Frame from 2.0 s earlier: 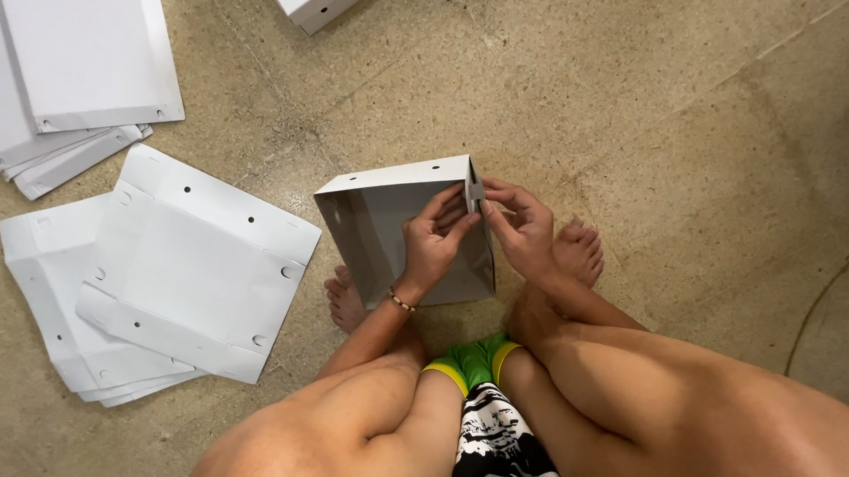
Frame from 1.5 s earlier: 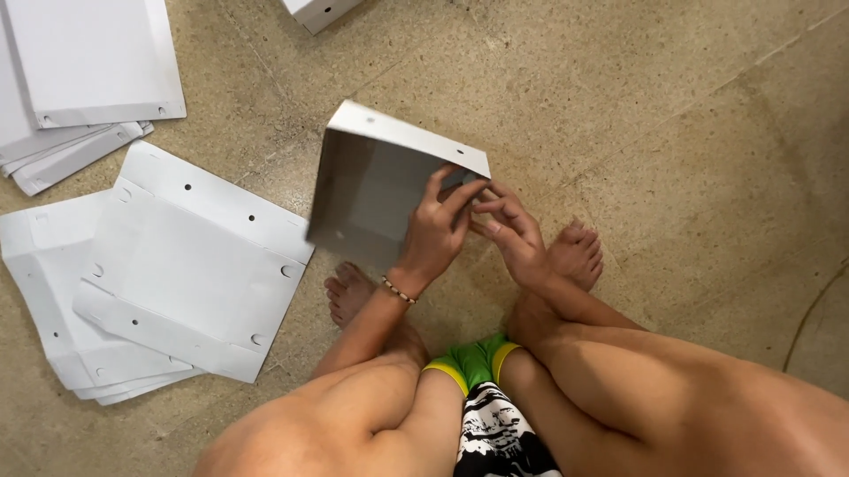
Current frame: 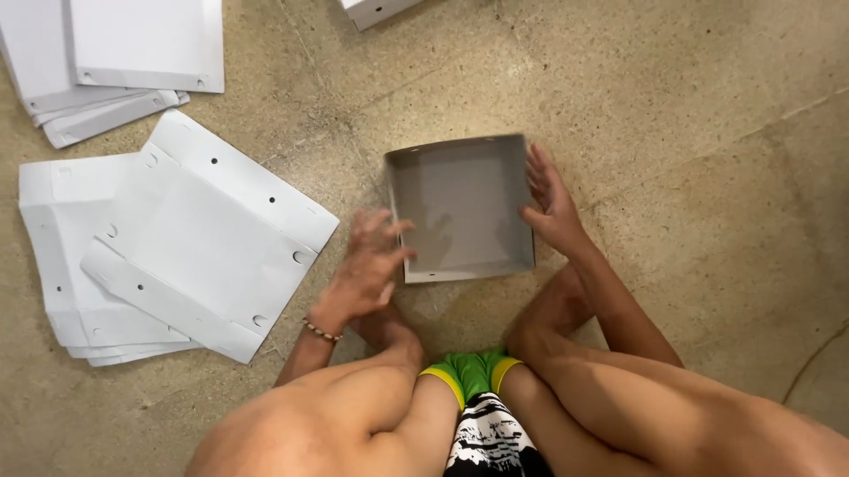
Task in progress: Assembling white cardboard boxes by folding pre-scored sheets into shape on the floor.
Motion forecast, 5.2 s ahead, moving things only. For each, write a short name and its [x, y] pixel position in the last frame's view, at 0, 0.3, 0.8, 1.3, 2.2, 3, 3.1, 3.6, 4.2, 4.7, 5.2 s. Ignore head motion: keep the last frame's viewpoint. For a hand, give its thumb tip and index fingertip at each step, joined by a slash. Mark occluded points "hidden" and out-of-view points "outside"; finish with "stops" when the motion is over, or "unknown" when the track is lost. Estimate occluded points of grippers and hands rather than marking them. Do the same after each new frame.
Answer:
deep white cardboard box with gray interior: [460, 208] [467, 212] [481, 164] [471, 193] [643, 109] [768, 90] stops
white and gray cardboard lid sheet with narrow flaps: [147, 33] [147, 33] [147, 33] [147, 33] [147, 33] [147, 33] [147, 33] [147, 33] [116, 4] outside outside
left hand: [391, 278]/[409, 258] [435, 211]/[395, 165] [417, 217]/[352, 186] [418, 206]/[391, 168] [332, 285]/[316, 259] [266, 332]/[236, 327] [261, 331]/[236, 325] [267, 337]/[248, 330] stops
right hand: [519, 211]/[535, 145] [503, 222]/[520, 164] [513, 234]/[570, 187] [507, 217]/[521, 157] [636, 196]/[654, 181] unknown

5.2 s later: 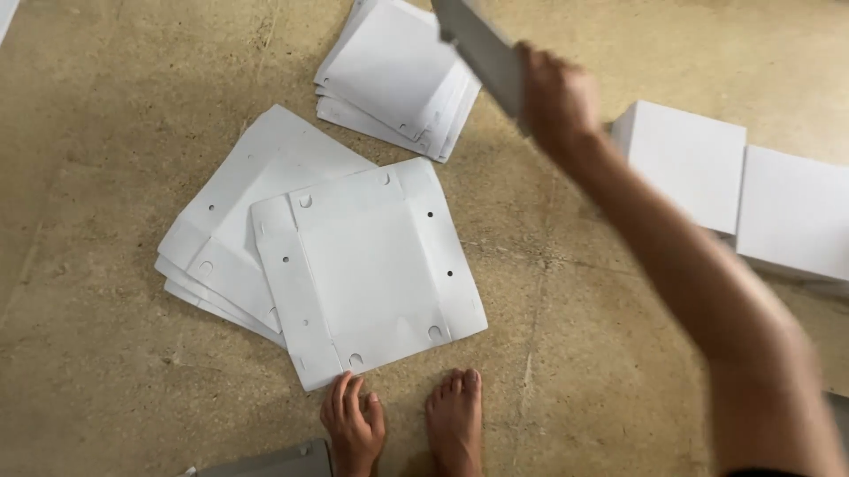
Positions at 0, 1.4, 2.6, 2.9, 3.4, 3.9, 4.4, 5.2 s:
white and gray cardboard lid sheet with narrow flaps: [480, 53] [666, 358] [648, 358] [645, 358] [644, 371] [651, 370] stops
left hand: [373, 398]/[360, 380] [586, 343]/[572, 293] [608, 371]/[612, 327] [607, 372]/[609, 324] [620, 313]/[616, 273] [620, 389]/[626, 350] [616, 384]/[624, 345] [612, 387]/[623, 346]
right hand: [535, 65]/[535, 55] [676, 372]/[703, 360] [647, 335]/[683, 316] [641, 331]/[678, 309] [611, 400]/[640, 371] [628, 344]/[663, 325] [624, 371]/[653, 346] [646, 337]/[677, 314]

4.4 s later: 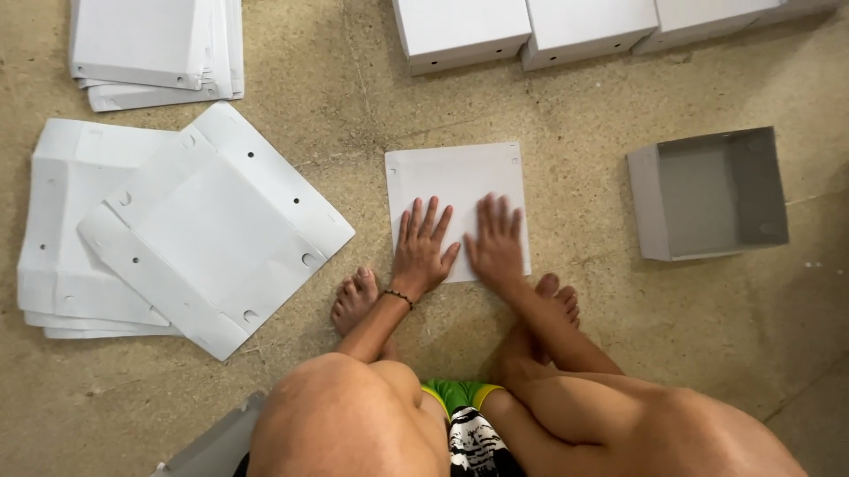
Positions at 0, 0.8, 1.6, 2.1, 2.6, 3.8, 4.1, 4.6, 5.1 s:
white and gray cardboard lid sheet with narrow flaps: [458, 213] [458, 213] [456, 215] [460, 208] [458, 212] [513, 207] [463, 179] [443, 202] [451, 197]
left hand: [458, 243]/[451, 207] [459, 248]/[452, 209] [456, 230]/[447, 193] [437, 181]/[411, 142] [461, 261]/[448, 221] [447, 253]/[472, 241] [403, 219]/[403, 208] [404, 238]/[378, 209] [422, 273]/[410, 249]
right hand: [469, 229]/[484, 197] [479, 192]/[497, 159] [485, 176]/[500, 146] [482, 244]/[494, 212] [481, 259]/[504, 224] [579, 223]/[568, 209] [521, 228]/[552, 185] [478, 254]/[488, 219] [475, 272]/[485, 233]

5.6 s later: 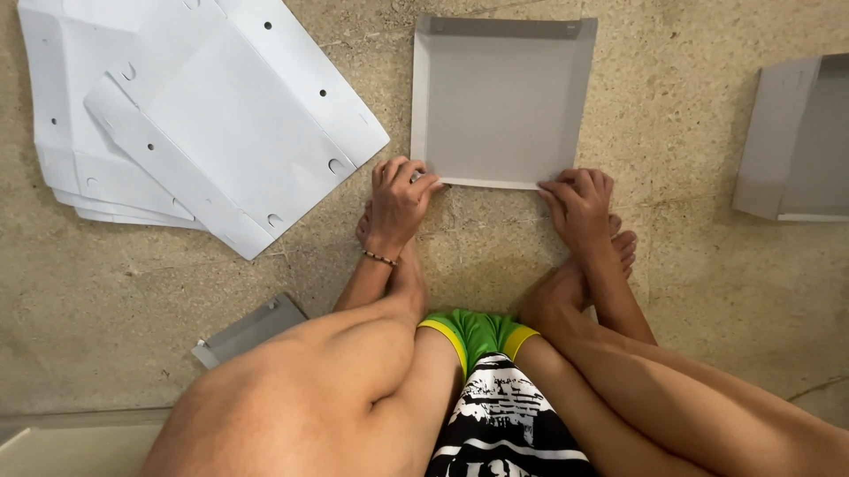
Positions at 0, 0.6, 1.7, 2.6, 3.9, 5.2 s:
left hand: [443, 183]/[433, 180] [446, 173]/[436, 155] [487, 202]/[497, 178] [483, 202]/[486, 171] [453, 208]/[433, 153] [463, 214]/[449, 154]
right hand: [539, 189]/[544, 185] [539, 179]/[555, 177] [520, 204]/[509, 182] [510, 212]/[507, 177] [518, 215]/[517, 180] [555, 183]/[577, 173]

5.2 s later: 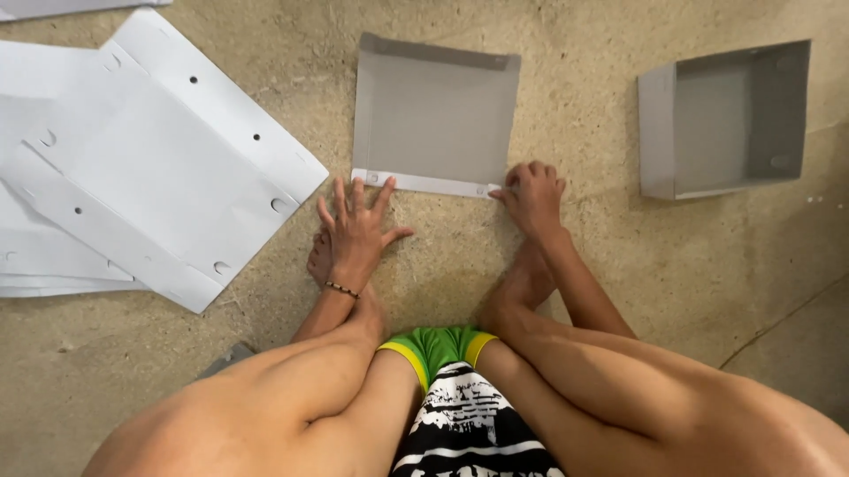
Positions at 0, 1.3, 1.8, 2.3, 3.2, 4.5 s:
white and gray cardboard lid sheet with narrow flaps: [435, 117] [440, 162] [441, 157] [442, 158] [435, 136] [436, 174]
left hand: [416, 231]/[394, 178] [405, 178]/[404, 141] [495, 147]/[508, 112] [493, 148]/[507, 114] [493, 171]/[506, 139] [492, 220]/[497, 190]
right hand: [492, 194]/[510, 183] [467, 186]/[491, 153] [482, 208]/[506, 175] [478, 240]/[512, 196] [490, 227]/[503, 198] [465, 129]/[481, 100]

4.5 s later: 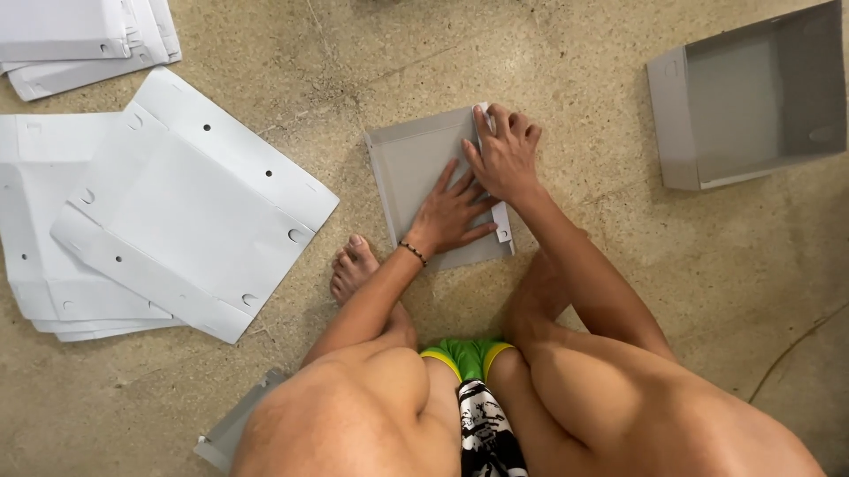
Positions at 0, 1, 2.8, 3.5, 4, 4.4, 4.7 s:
white and gray cardboard lid sheet with narrow flaps: [439, 187] [439, 186] [432, 161] [430, 148] [433, 145] [423, 160] [419, 160]
left hand: [498, 228]/[501, 197] [449, 202]/[426, 168] [379, 240]/[380, 228] [385, 220]/[378, 204] [478, 228]/[482, 198] [475, 230]/[489, 199] [475, 226]/[491, 193]
right hand: [464, 140]/[477, 110] [497, 148]/[522, 111] [483, 235]/[480, 221] [486, 214]/[493, 195] [489, 216]/[495, 191] [494, 226]/[488, 207] [493, 223]/[497, 203]

